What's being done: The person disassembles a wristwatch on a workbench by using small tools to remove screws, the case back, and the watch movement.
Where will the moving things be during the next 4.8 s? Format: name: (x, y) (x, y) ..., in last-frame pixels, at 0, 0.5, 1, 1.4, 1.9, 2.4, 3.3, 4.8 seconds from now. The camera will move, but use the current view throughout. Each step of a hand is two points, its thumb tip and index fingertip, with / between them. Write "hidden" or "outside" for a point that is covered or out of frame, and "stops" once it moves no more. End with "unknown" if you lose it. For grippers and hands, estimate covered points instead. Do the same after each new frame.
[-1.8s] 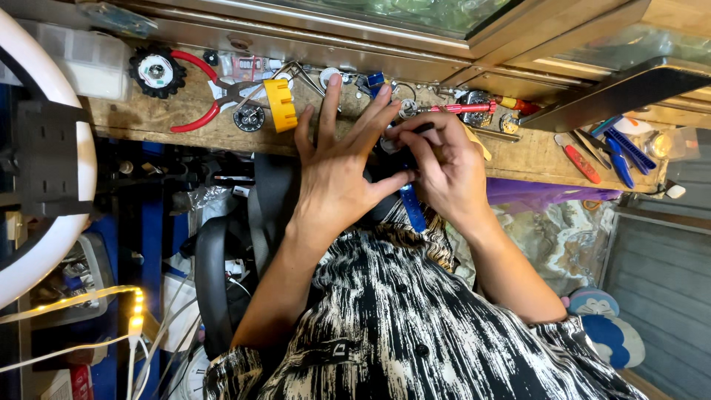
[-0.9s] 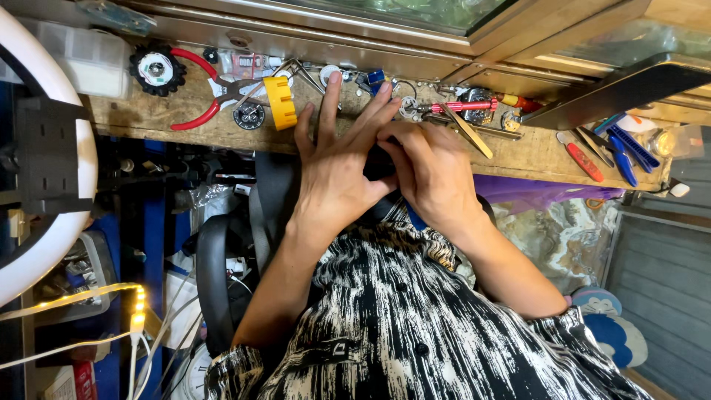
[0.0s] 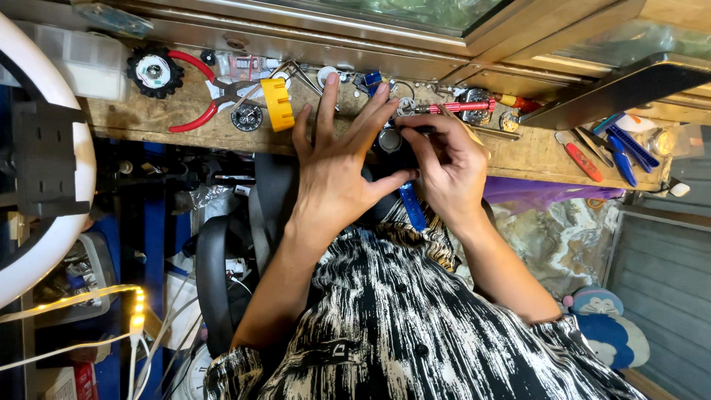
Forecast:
round silver case back: (389, 140) (390, 138) (390, 139) (389, 139) (386, 141) (385, 142) hidden (430, 140)
small black screwdriver: (424, 130) (434, 124) (441, 125) (440, 128) (436, 130) (453, 134) hidden hidden
left hand: (412, 176)/(395, 103) (418, 176)/(394, 98) (416, 171)/(394, 99) (415, 173)/(393, 99) (417, 174)/(392, 100) (418, 173)/(394, 98) (384, 156)/(399, 100) (419, 165)/(392, 103)
right hand: (410, 130)/(408, 123) (419, 126)/(420, 119) (431, 129)/(432, 120) (430, 132)/(431, 124) (427, 134)/(428, 126) (442, 135)/(443, 127) (383, 160)/(391, 151) (412, 199)/(429, 162)

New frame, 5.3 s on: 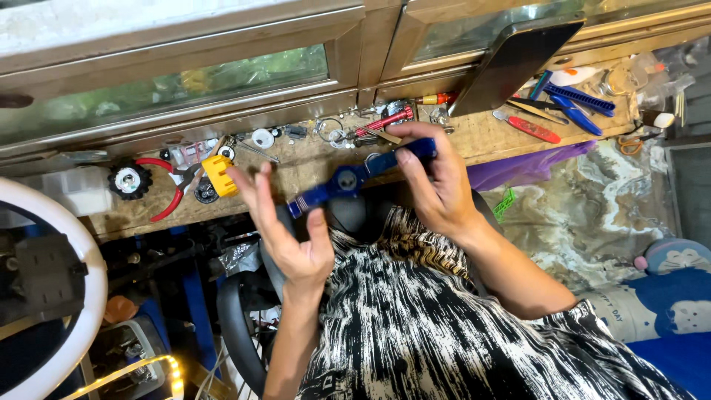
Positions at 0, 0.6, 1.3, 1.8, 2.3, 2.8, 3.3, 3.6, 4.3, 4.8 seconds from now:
blue wristwatch: (347, 181) (360, 218) (342, 197) (340, 198) (339, 198) (338, 200) (344, 203) (347, 204) (309, 170) (303, 169)
watch movement with blue dial: (347, 180) (361, 218) (343, 196) (343, 197) (344, 197) (345, 198) (348, 202) (350, 204) (311, 170) hidden
left hand: (319, 206)/(261, 170) (352, 220)/(361, 205) (339, 201)/(338, 186) (343, 203)/(337, 189) (340, 204)/(336, 192) (343, 203)/(334, 188) (346, 205)/(343, 195) (347, 205)/(345, 196) (311, 179)/(307, 172) (308, 169)/(300, 160)
right hand: (407, 147)/(391, 126) (360, 168)/(343, 146) (358, 191)/(358, 184) (359, 197)/(357, 191) (361, 198)/(359, 192) (357, 201)/(356, 197) (357, 204)/(362, 200) (367, 198)/(367, 192) (385, 161)/(389, 153) (376, 164)/(373, 152)

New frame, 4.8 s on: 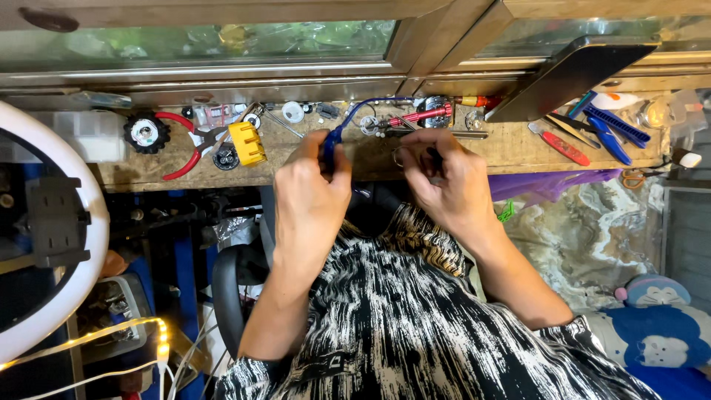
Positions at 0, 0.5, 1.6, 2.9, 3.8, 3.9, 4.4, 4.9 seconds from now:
blue wristwatch: (331, 149) (339, 144) (282, 169) (297, 162) (297, 157) (296, 156) (300, 156) (298, 149)
watch movement with blue dial: hidden hidden (351, 149) (351, 149) (351, 149) (351, 149) (352, 148) (375, 134)
left hand: (336, 150)/(328, 140) (347, 151)/(335, 131) (312, 158)/(302, 131) (316, 148)/(299, 132) (343, 175)/(315, 126) (343, 175)/(312, 123) (344, 176)/(314, 122) (324, 152)/(312, 124)
right hand: (405, 156)/(405, 143) (393, 125)/(390, 106) (395, 128)/(403, 107) (338, 192)/(324, 186) (357, 162)/(360, 140) (355, 161)/(353, 138) (352, 163)/(350, 136) (378, 144)/(369, 130)

